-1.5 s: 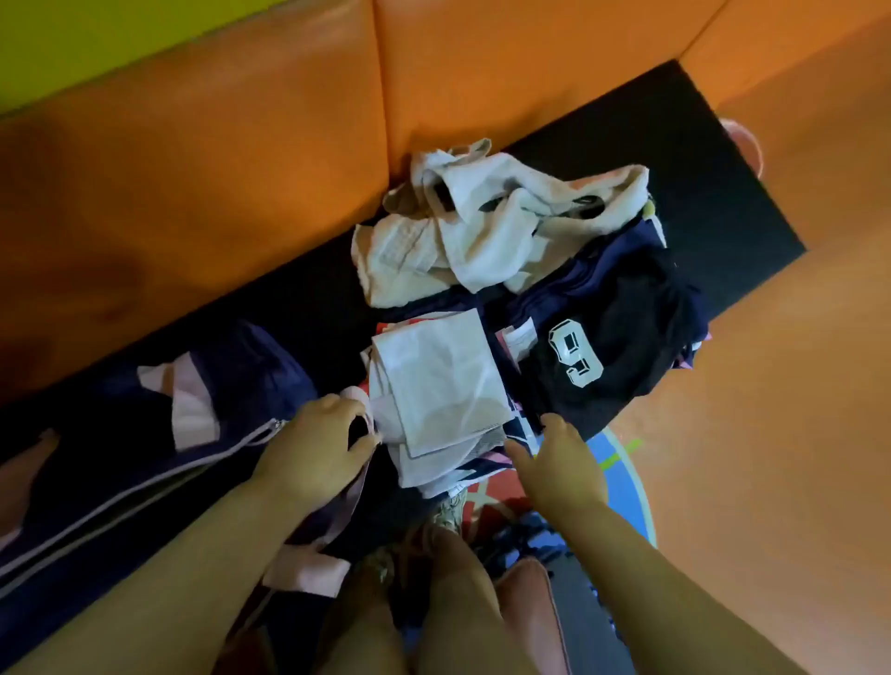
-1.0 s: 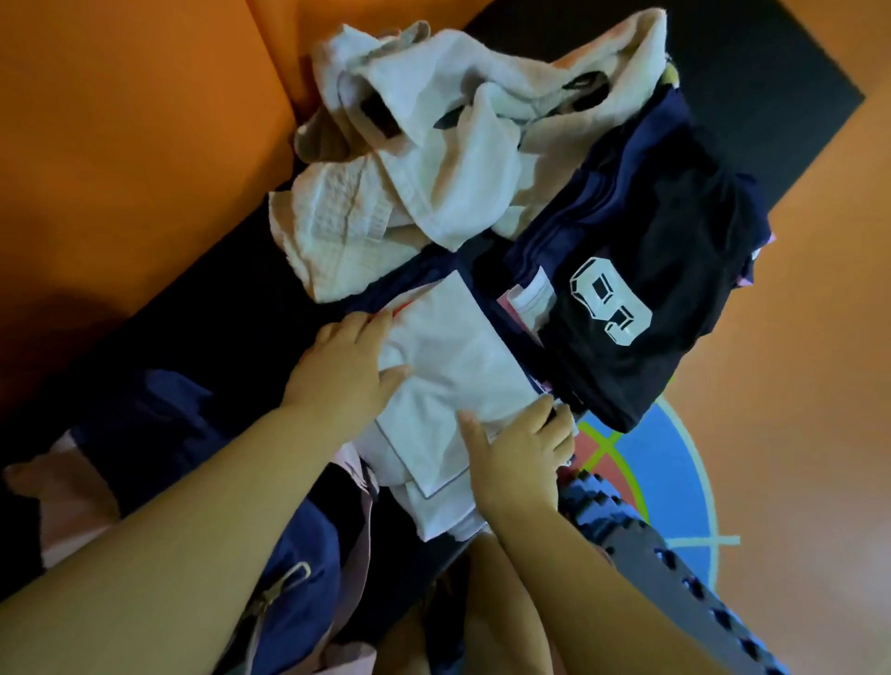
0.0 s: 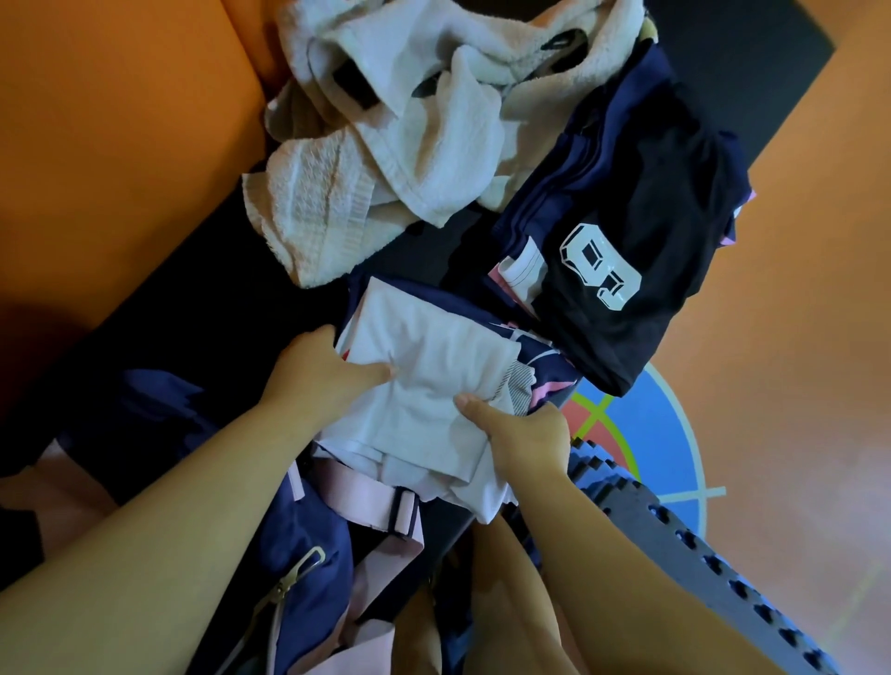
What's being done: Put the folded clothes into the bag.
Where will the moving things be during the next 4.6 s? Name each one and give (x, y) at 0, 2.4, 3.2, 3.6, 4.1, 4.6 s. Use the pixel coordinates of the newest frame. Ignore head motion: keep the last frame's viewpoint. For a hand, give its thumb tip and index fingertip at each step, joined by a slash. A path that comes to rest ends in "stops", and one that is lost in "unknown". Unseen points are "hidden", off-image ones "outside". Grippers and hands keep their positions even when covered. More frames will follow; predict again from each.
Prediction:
white and navy folded clothes: (434, 390) (461, 467) outside outside outside outside
navy duffel bag with pink straps: (209, 522) (209, 522) (146, 579) (156, 537) (159, 520) (167, 463)
left hand: (403, 366)/(363, 356) (382, 657)/(354, 606) outside outside outside outside
right hand: (456, 396)/(500, 410) (484, 505)/(436, 444) outside outside outside outside

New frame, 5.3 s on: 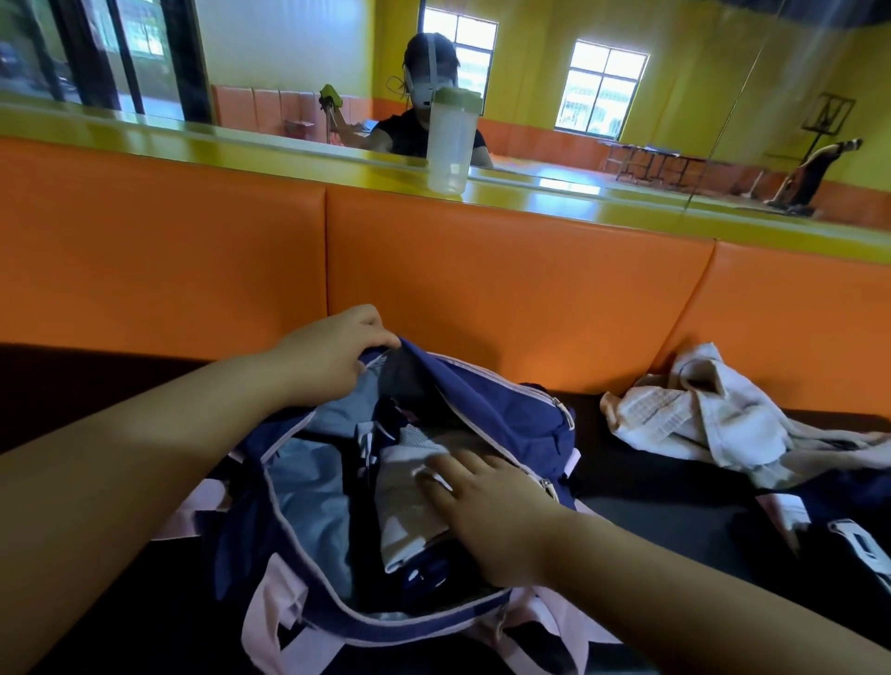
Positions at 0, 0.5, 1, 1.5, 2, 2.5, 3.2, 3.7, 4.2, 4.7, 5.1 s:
white and navy folded clothes: (418, 508) (423, 518) (444, 525) stops
black and navy numbered jerseys: (842, 536) (842, 536) (842, 536) (842, 536) outside outside (868, 585) (826, 596) (832, 586) (815, 559) (798, 551)
navy duffel bag with pink straps: (397, 494) (402, 501) (399, 445) stops
left hand: (362, 361)/(403, 341) (357, 387)/(407, 364) (479, 497)/(485, 482) (789, 633)/(745, 617) (784, 597)/(861, 538) (782, 560)/(846, 560) (807, 633)/(801, 606) unknown
right hand: (462, 539)/(416, 465) (457, 549)/(438, 530) (611, 588)/(576, 537) outside outside/(884, 583) outside/(890, 583) outside/(851, 655) (833, 666)/(822, 612) (874, 625)/(872, 547) (844, 540)/(849, 556) (825, 554)/(834, 506)

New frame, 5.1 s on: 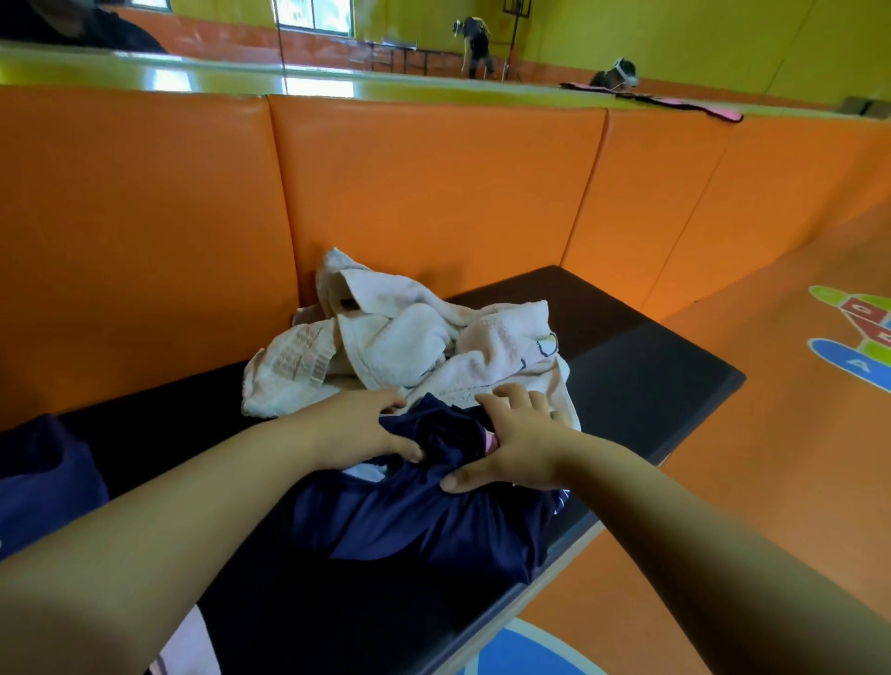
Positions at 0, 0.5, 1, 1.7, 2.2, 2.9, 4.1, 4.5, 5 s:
black and navy numbered jerseys: (429, 487) (423, 543) (418, 562) (85, 485) hidden hidden hidden hidden hidden
navy duffel bag with pink straps: (42, 480) (42, 480) (42, 480) (42, 480) (38, 616) (46, 591) (43, 594) (16, 607) (51, 591)
left hand: (432, 456)/(417, 417) (424, 517)/(419, 413) (417, 528)/(404, 471) outside unknown
right hand: (443, 486)/(474, 402) (441, 545)/(443, 493) (435, 576)/(435, 484) (156, 495)/(179, 314) unknown

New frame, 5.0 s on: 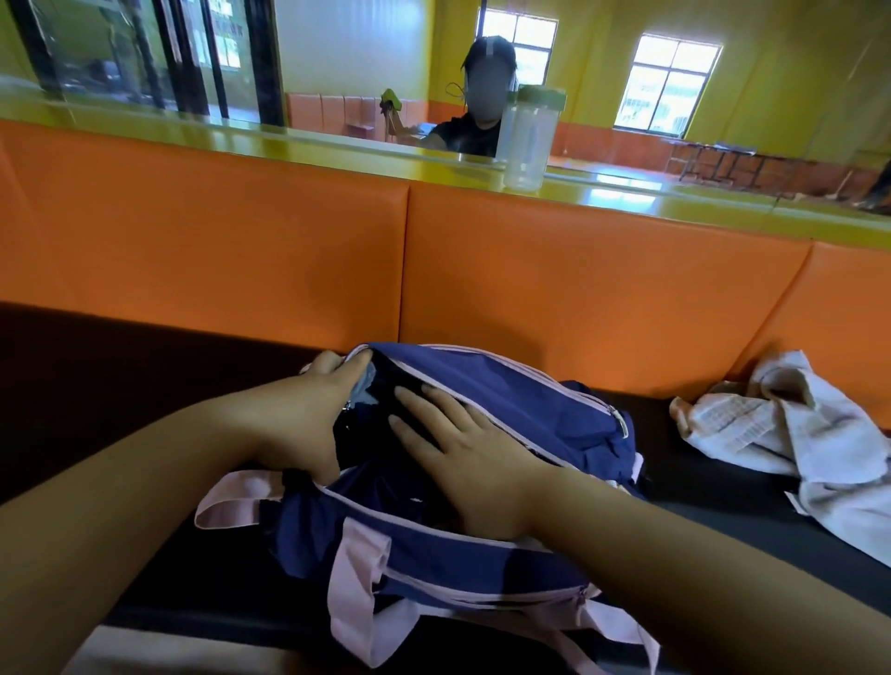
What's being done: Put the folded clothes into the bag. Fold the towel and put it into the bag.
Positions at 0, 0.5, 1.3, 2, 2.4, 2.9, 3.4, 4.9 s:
black and navy numbered jerseys: (397, 473) (406, 506) (414, 516) (472, 461) hidden hidden hidden hidden
white towel with cup print: (846, 473) (846, 473) (846, 473) (846, 473) (846, 473) (878, 550) (807, 609) (799, 608)
navy duffel bag with pink straps: (452, 480) (452, 487) (450, 483) (376, 437) stops
left hand: (331, 480)/(370, 343) (337, 493)/(376, 375) (356, 489)/(398, 401) (692, 513)/(695, 503) (835, 560)/(827, 548) (879, 556)/(877, 530) (835, 592)/(809, 589) outside
right hand: (418, 512)/(390, 408) (427, 515)/(408, 502) (400, 555)/(382, 484) (868, 580)/(833, 524) outside outside outside outside

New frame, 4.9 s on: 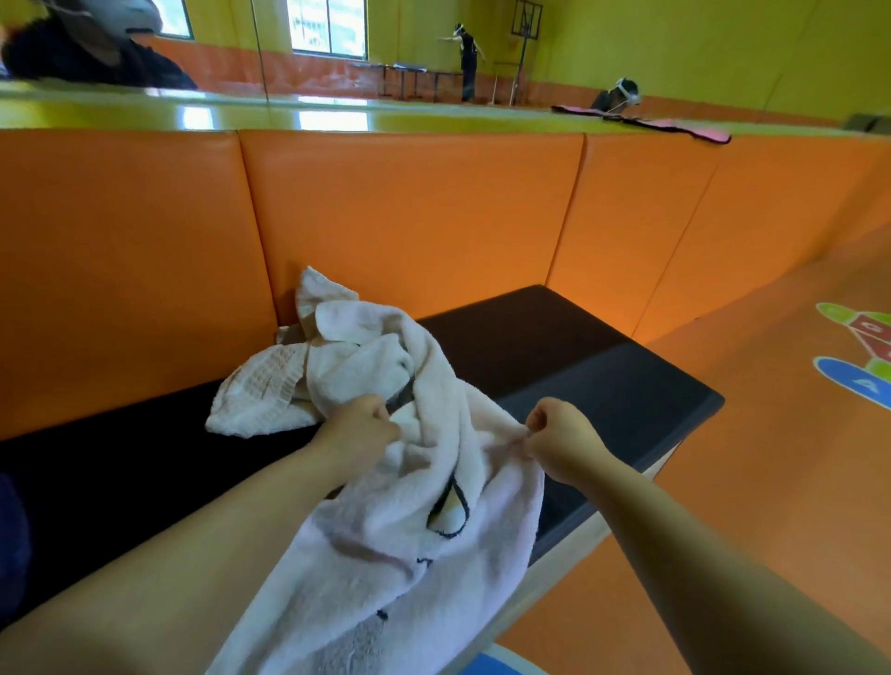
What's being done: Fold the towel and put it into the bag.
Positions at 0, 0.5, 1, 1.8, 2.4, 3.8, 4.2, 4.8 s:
white towel with cup print: (411, 522) (428, 467) (407, 372) (324, 410) (331, 461) (347, 324) (343, 495) (362, 600)
left hand: (394, 431)/(382, 432) (239, 301)/(271, 277) outside/(3, 72) outside outside outside outside (65, 645)/(67, 656)
right hand: (536, 445)/(531, 436) (595, 345)/(574, 294) (716, 217)/(682, 157) (706, 241)/(644, 182) (735, 216)/(702, 126) (708, 154)/(727, 128) (617, 555)/(630, 519) (569, 560)/(557, 565)

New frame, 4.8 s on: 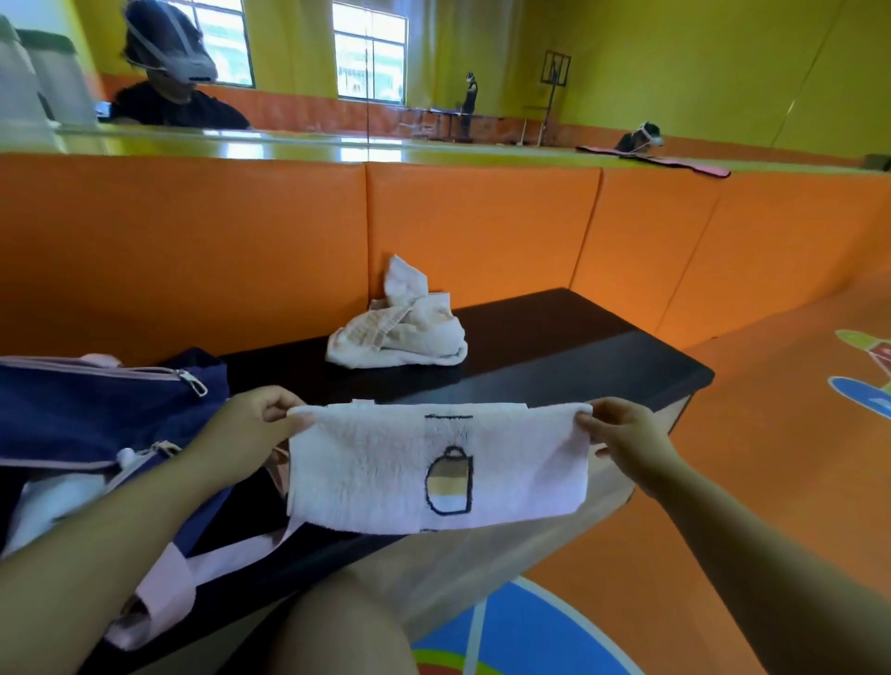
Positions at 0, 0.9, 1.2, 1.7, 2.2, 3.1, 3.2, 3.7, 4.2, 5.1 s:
white towel with cup print: (439, 466) (434, 452) (431, 444) (420, 453) (431, 447) (449, 426) (450, 424) (469, 415) (469, 429) (464, 435)
left hand: (312, 412)/(311, 419) (356, 401)/(355, 383) (378, 420)/(394, 409) (382, 467)/(388, 449) (357, 480)/(384, 473) (399, 509)/(408, 422) (413, 508)/(410, 425) (435, 378)/(440, 401) (436, 407)/(425, 387) (441, 427)/(435, 414)
right hand: (581, 413)/(573, 418) (520, 396)/(528, 376) (458, 444)/(458, 448) (460, 425)/(456, 410) (458, 575)/(437, 492) (496, 415)/(477, 420) (494, 405)/(480, 417) (516, 383)/(507, 410) (515, 399)/(531, 393) (488, 440)/(491, 416)

